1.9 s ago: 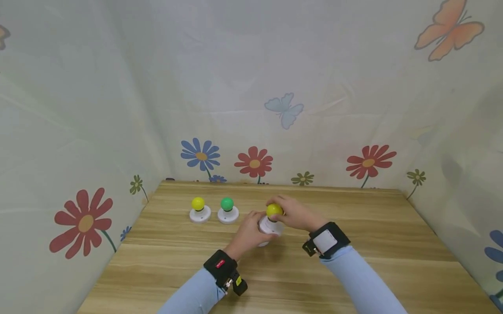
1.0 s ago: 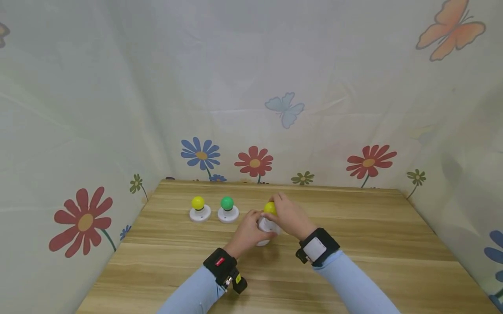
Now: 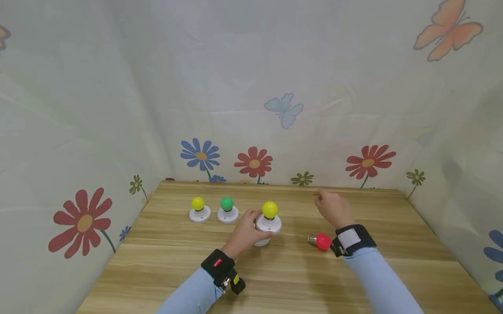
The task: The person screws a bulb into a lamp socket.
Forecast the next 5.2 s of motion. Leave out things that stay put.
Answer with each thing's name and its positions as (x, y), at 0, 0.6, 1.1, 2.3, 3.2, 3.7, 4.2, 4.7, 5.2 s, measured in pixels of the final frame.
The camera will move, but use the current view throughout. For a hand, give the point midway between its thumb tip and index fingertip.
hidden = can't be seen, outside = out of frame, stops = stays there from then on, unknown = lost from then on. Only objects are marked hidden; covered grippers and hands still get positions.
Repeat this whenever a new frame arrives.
yellow light bulb: (270, 210) (239, 197) (213, 216) (211, 222) stops
white round lamp socket: (269, 224) (243, 207) (217, 227) (212, 233) stops
white round lamp socket: (263, 242) (263, 242) (263, 242) (263, 242) (261, 233) (267, 218) (272, 196) (266, 205) (267, 208)
left hand: (274, 219) (247, 205) (224, 223) (245, 227) (265, 232) (271, 217) (276, 196) (271, 205) (272, 207)
right hand: (316, 194) (310, 213) (304, 212) (309, 215) (309, 217) (307, 217) (308, 219) (310, 223) (320, 242)

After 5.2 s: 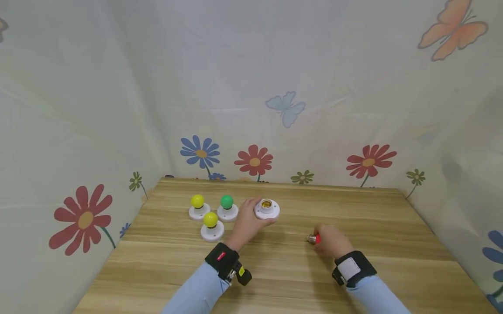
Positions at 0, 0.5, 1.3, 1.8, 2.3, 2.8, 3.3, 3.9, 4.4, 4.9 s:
white round lamp socket: (267, 208) (265, 211) (265, 211) (267, 212) (266, 214) (267, 216) stops
red light bulb: (317, 239) (318, 239) (317, 239) (298, 199) (268, 198) (268, 202) (270, 203) stops
right hand: (319, 241) (318, 241) (318, 241) (293, 197) (268, 196) (267, 201) stops

